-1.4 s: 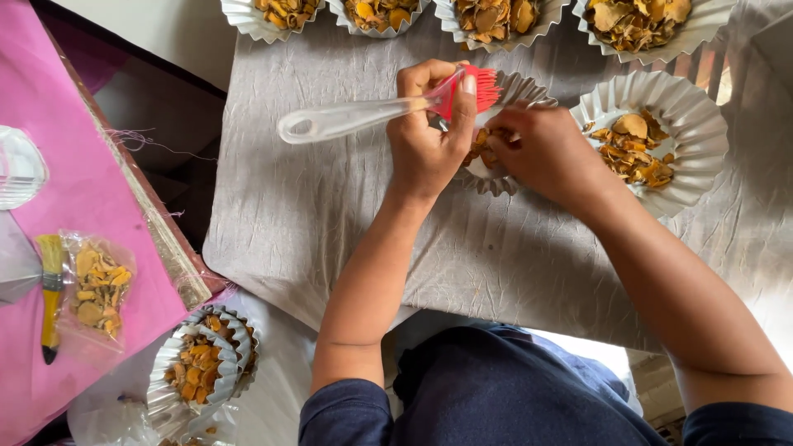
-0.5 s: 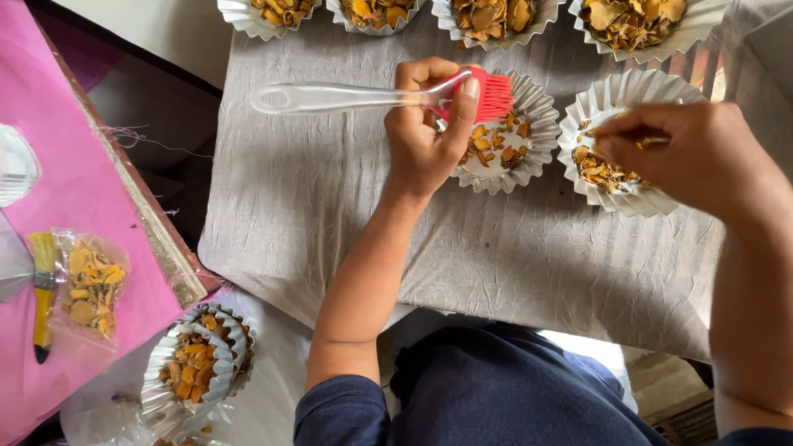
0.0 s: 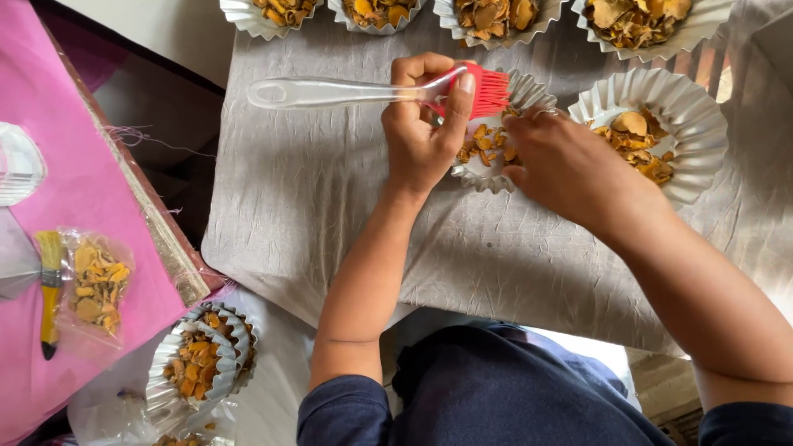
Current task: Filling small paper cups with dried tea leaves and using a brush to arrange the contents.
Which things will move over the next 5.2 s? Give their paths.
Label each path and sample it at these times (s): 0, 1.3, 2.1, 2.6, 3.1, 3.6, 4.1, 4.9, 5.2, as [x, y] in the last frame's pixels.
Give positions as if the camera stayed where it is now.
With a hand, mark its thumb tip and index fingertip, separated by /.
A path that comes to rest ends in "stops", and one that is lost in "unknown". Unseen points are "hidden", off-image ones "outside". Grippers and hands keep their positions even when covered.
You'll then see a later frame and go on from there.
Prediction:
red silicone brush with clear handle: [382, 93] [368, 74] [369, 87] [395, 70] [412, 65] [394, 68] [393, 69] [396, 75] [397, 80]
left hand: [469, 85]/[451, 70] [445, 67]/[429, 51] [456, 80]/[442, 67] [470, 78]/[458, 72] [470, 79]/[458, 74] [459, 74]/[445, 64] [453, 71]/[440, 65] [473, 82]/[462, 76] [482, 88]/[472, 78]
right hand: [503, 175]/[511, 150] [491, 126]/[482, 111] [585, 107]/[581, 87] [544, 136]/[532, 119] [490, 156]/[473, 134] [481, 141]/[482, 127] [462, 139]/[471, 146] [529, 107]/[527, 100] [544, 117]/[539, 108]

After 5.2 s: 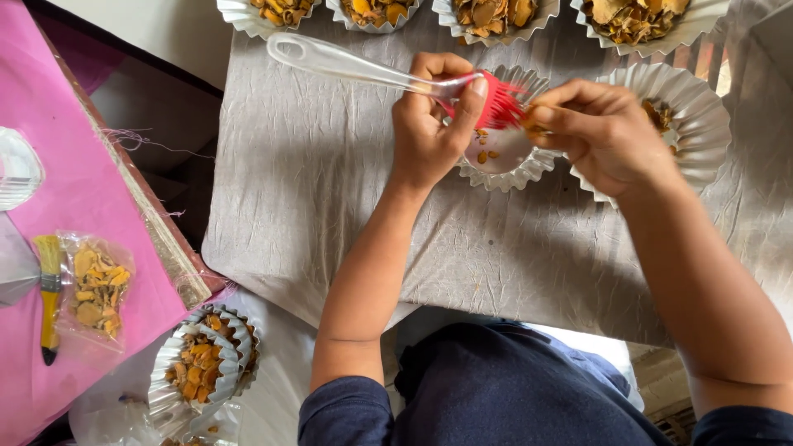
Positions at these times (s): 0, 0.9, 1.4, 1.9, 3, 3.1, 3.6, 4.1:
red silicone brush with clear handle: [396, 79] [383, 67] [388, 62] [387, 58] [389, 61] [389, 61] [362, 77] [378, 71]
left hand: [481, 86]/[471, 77] [456, 70]/[443, 64] [452, 70]/[438, 61] [450, 69]/[436, 59] [452, 70]/[436, 63] [451, 71]/[437, 62] [443, 71]/[431, 58] [460, 75]/[449, 65]
right hand: [543, 115]/[538, 106] [492, 167]/[489, 114] [476, 161]/[469, 119] [456, 148]/[451, 133] [468, 150]/[473, 160] [466, 149]/[472, 155] [510, 112]/[512, 102] [612, 141]/[618, 127]

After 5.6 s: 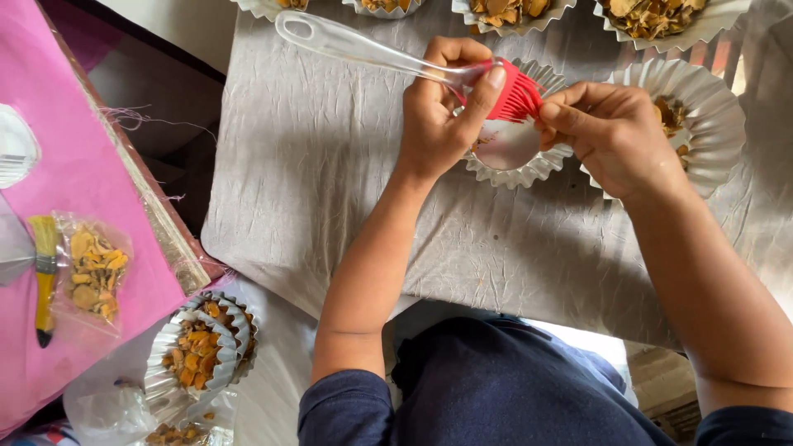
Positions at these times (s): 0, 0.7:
red silicone brush with clear handle: [409, 64] [365, 58]
left hand: [498, 75]/[487, 65] [447, 49]/[436, 42]
right hand: [549, 112]/[546, 115] [508, 208]/[498, 175]

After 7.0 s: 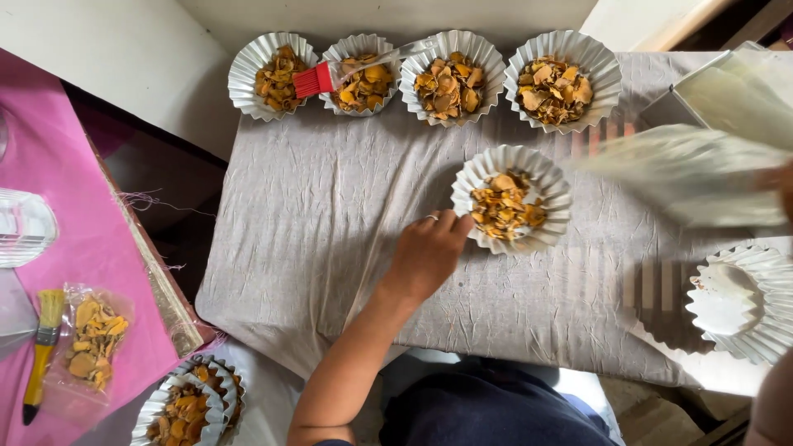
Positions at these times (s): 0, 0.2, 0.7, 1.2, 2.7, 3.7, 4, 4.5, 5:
large fluted silver cup: [512, 199] [477, 184] [475, 174] stops
small clear plastic bag: [682, 173] [586, 200] [554, 201] [544, 198] [560, 194] [545, 187] [538, 187] [538, 188] [565, 185]
bunch of dried orange-brown slices: [506, 206] [470, 190] [466, 171] [466, 171] [490, 186] [493, 174] [493, 175] [505, 178] [491, 183]
left hand: [452, 229]/[462, 223] [417, 219]/[428, 216] [510, 194]/[510, 143] [541, 225]/[534, 191] [458, 197]/[479, 179] [492, 194]/[505, 164] [498, 196]/[516, 149] [500, 178]/[522, 164] [496, 201]/[498, 161]
right hand: [757, 187]/[747, 170] [663, 187]/[657, 187] [587, 191]/[600, 174] [515, 229]/[566, 157] [523, 224]/[558, 156] [502, 223]/[528, 149] [501, 220]/[532, 147] [501, 215]/[552, 141] [533, 214]/[589, 142]

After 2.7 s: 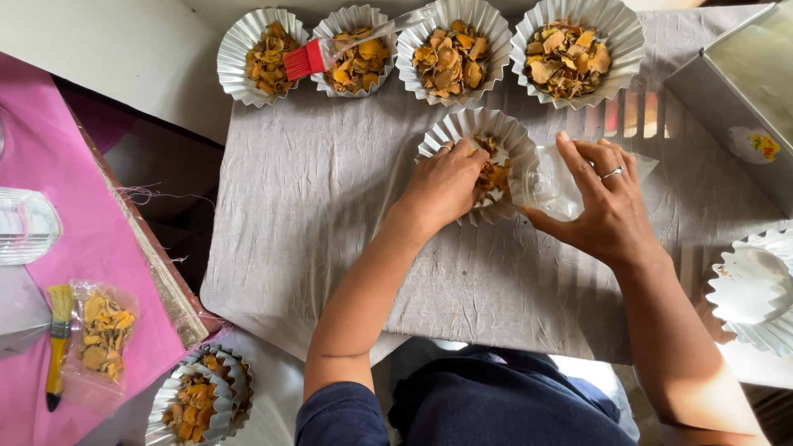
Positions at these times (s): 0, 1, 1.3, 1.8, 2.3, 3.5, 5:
small clear plastic bag: [564, 181] [548, 175] [540, 175] [540, 176] [568, 173] [547, 182] [551, 173]
left hand: [457, 184]/[479, 164] [490, 182]/[504, 150] [495, 186]/[513, 135] [497, 167]/[521, 151] [498, 187]/[500, 144] [465, 177]/[481, 158] [478, 182]/[485, 156]
right hand: [524, 213]/[561, 140] [502, 213]/[528, 133] [502, 209]/[533, 131] [501, 204]/[555, 124] [534, 205]/[595, 126] [515, 218]/[543, 141] [518, 206]/[555, 130]

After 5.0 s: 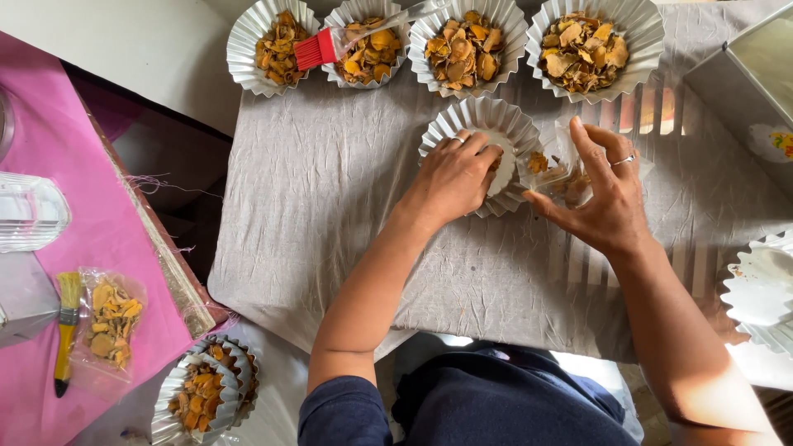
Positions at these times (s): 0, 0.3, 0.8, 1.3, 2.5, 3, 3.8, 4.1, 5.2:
small clear plastic bag: [565, 168] [560, 174] [564, 173] [562, 174] [588, 162] [586, 161] [582, 161] [573, 169] [562, 169]
bunch of dried orange-brown slices: [492, 165] [492, 167] [492, 156] [528, 163] [583, 167] [582, 166] [576, 167] [573, 173] [555, 168]
left hand: [489, 177]/[497, 150] [466, 189]/[489, 165] [492, 156]/[501, 137] [532, 171]/[544, 141] [474, 175]/[505, 175] [450, 194]/[473, 149] [466, 188]/[483, 181] [464, 181]/[487, 173] [487, 160]/[491, 152]
right hand: [530, 202]/[572, 125] [524, 206]/[562, 130] [527, 209]/[570, 132] [519, 197]/[583, 118] [551, 200]/[651, 128] [550, 199]/[644, 124] [549, 200]/[634, 126] [539, 198]/[618, 133] [526, 194]/[604, 121]

